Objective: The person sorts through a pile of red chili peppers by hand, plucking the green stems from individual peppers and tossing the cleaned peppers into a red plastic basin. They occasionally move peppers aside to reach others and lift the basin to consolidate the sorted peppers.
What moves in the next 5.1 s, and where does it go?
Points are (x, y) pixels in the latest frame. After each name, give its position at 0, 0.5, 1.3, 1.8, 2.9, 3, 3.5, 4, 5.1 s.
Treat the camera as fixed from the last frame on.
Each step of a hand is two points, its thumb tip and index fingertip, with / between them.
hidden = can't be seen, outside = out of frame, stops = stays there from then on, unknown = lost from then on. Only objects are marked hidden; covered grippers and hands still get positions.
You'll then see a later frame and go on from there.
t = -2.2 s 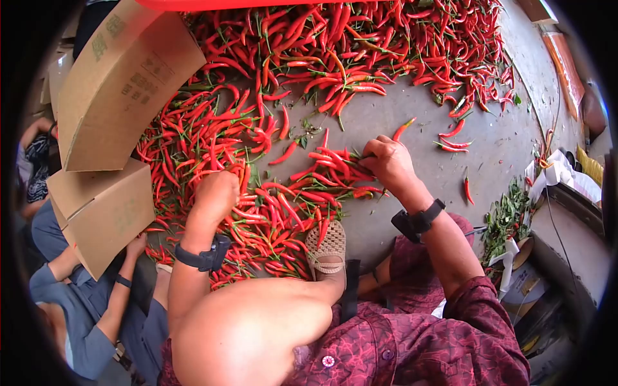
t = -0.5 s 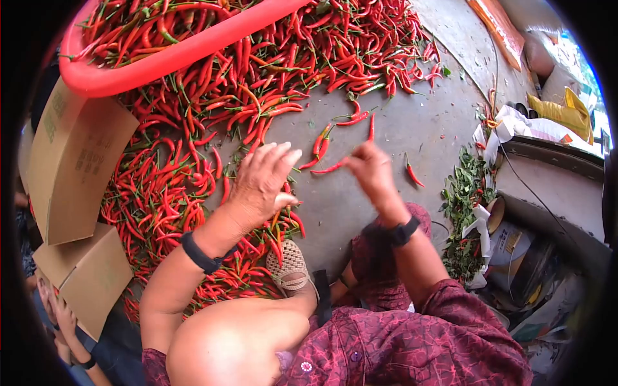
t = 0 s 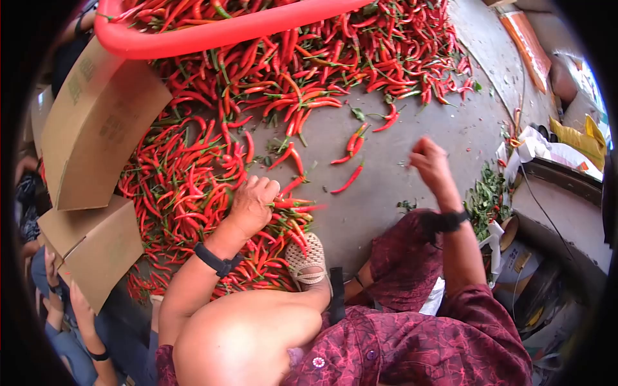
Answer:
heap of red chili peppers: (338, 58) (338, 58) (338, 58) (338, 58) (338, 58) (389, 28) (390, 48) (398, 45) (335, 120)
single red chili pepper: (438, 183) (440, 182) (310, 189) (310, 189) (310, 189) (310, 189) (310, 189) (310, 189) hidden
left hand: (264, 203)/(272, 193) (221, 198)/(214, 178) (198, 213)/(189, 193) (217, 190)/(208, 169) (283, 133)/(272, 92) (281, 134)/(273, 94) (277, 134)/(274, 89) (272, 137)/(273, 94) (270, 135)/(273, 94)
right hand: (413, 157)/(416, 155) (440, 193)/(443, 188) (245, 250)/(240, 201) (318, 164)/(318, 135) outside outside (385, 12)/outside outside (376, 88)/(385, 65)

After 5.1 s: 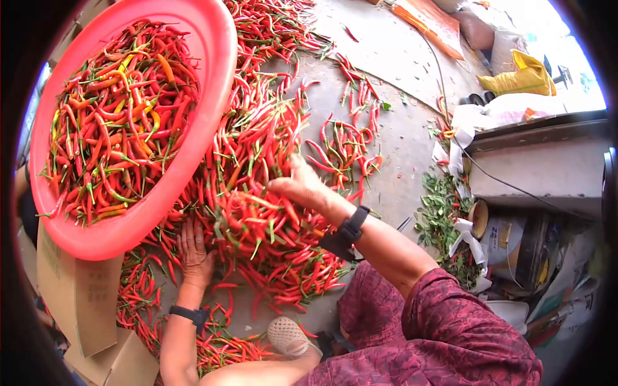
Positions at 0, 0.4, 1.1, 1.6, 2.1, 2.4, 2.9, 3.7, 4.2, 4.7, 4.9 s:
bunch of green stems and leaves: hidden hidden hidden hidden hidden hidden hidden (301, 218) (311, 213) (314, 223) (305, 256)
left hand: (213, 252)/(197, 222) (193, 272)/(190, 251) (204, 287)/(203, 289) (206, 285)/(206, 289) (209, 284)/(206, 287) (215, 288)/(216, 289) (234, 306)/(232, 303) (221, 270)/(216, 260) (201, 290)/(200, 289) (194, 303)/(197, 293) (231, 312)/(234, 304)
right hand: (275, 181)/(278, 151) (339, 151)/(340, 141) (359, 81)/(372, 73) (345, 104)/(350, 94) (381, 122)/(381, 108) (429, 181)/(429, 170) (349, 169)/(353, 164) (308, 218)/(307, 215) (322, 212)/(322, 203) (324, 227)/(326, 227) (312, 258)/(310, 258)

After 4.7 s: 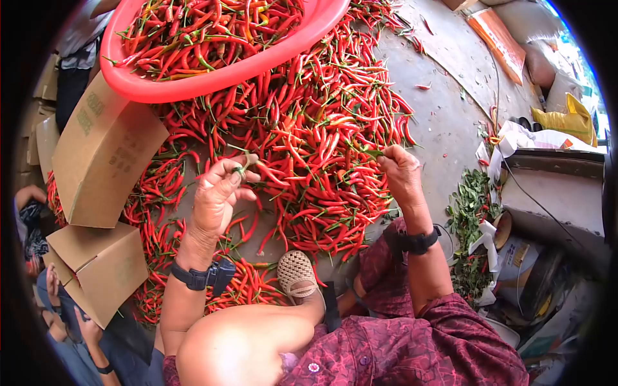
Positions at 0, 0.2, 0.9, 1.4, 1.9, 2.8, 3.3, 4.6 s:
bunch of green stems and leaves: (370, 152) (360, 171) (299, 230) (305, 238) (306, 230) (342, 279) hidden hidden
left hand: (236, 175)/(244, 168) (270, 198)/(276, 192) (292, 230)/(294, 227) (299, 243)/(300, 240) (297, 243)/(294, 234) (293, 252)/(284, 249) (233, 244)/(227, 238) (209, 193)/(200, 176)
right hand: (378, 158)/(379, 160) (366, 173)/(363, 175) (318, 229)/(312, 228) (307, 238)/(305, 233) (306, 226)/(302, 222) (342, 267)/(343, 269) (401, 202)/(410, 177) (315, 176)/(309, 161)

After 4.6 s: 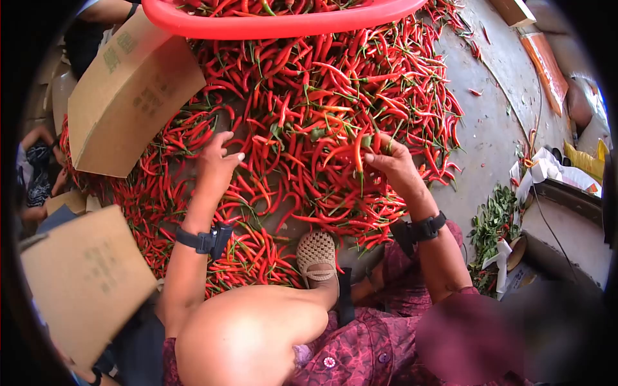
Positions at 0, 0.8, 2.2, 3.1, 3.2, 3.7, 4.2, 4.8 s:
green leafy sprig: (372, 143) (314, 132) (301, 189) hidden hidden hidden hidden hidden
bunch of green chili leaves: hidden hidden hidden hidden hidden (255, 146) (235, 147) (213, 155)
left hand: (242, 153)/(234, 133) (286, 134)/(287, 120) (303, 188)/(302, 192) (247, 185)/(244, 178) (249, 158)/(244, 152) (253, 147)/(248, 147) (229, 143)/(232, 147) (200, 138)/(212, 149)
right hand: (364, 157)/(361, 139) (317, 139)/(329, 130) (310, 178)/(314, 177) (492, 216)/(496, 218) (497, 216)/(499, 215) (363, 170)/(363, 163) (303, 114)/(296, 107) (303, 126)/(308, 123)

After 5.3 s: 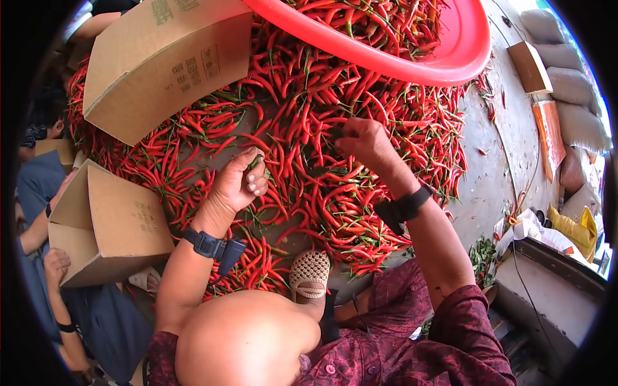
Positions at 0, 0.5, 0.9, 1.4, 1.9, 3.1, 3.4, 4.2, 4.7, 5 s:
heap of red chili peppers: (348, 169) (348, 169) (348, 169) (348, 169) (348, 169) (348, 169) (348, 169) (363, 196) (338, 175) (319, 182)
bunch of green chili leaves: (257, 164) (258, 171) (261, 170) (315, 198) (376, 230) (384, 230) (402, 235) hidden hidden hidden
left hand: (251, 146)/(259, 157) (254, 154)/(258, 164) (256, 154)/(263, 161) (308, 175)/(310, 190) (378, 276)/(375, 268) (342, 227)/(333, 228) (341, 213)/(350, 224) (327, 242)/(327, 189) (293, 203)/(291, 168) (228, 173)/(216, 155)
right hand: (340, 142)/(345, 142) (329, 171)/(325, 164) (337, 157)/(332, 155) (436, 224)/(431, 211) (377, 227)/(363, 232) (374, 240)/(380, 238) (398, 245)/(399, 244) (366, 248)/(395, 219) (300, 241)/(322, 193) (359, 226)/(362, 212)

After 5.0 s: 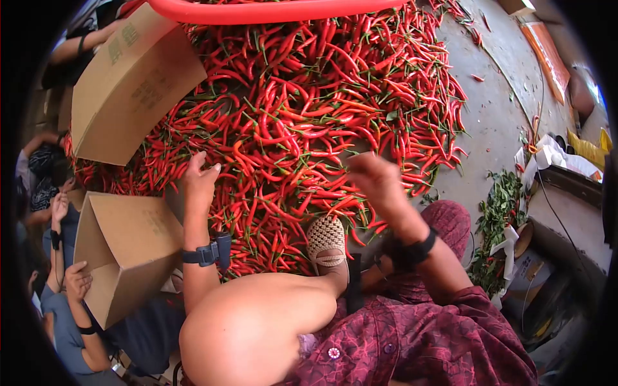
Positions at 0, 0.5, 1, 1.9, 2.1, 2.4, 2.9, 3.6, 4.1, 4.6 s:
heap of red chili peppers: (299, 145) (319, 134) (324, 134) (261, 167) (270, 173) (284, 180) (318, 160) (283, 148) stops
left hand: (218, 164)/(205, 151) (265, 132)/(244, 110) (265, 99)/(263, 104) (201, 143)/(193, 132) (243, 156)/(228, 125) (251, 167)/(240, 141) (294, 197)/(303, 161) (352, 232)/(357, 226) (345, 219)/(345, 214) (317, 207)/(318, 208)
right hand: (354, 179)/(352, 163) (408, 153)/(433, 133) (363, 140)/(362, 128) (256, 256)/(236, 235) (306, 244)/(304, 231) (368, 232)/(382, 220) (333, 192)/(342, 173) (396, 154)/(401, 147) (364, 195)/(379, 184) (375, 174)/(378, 170)

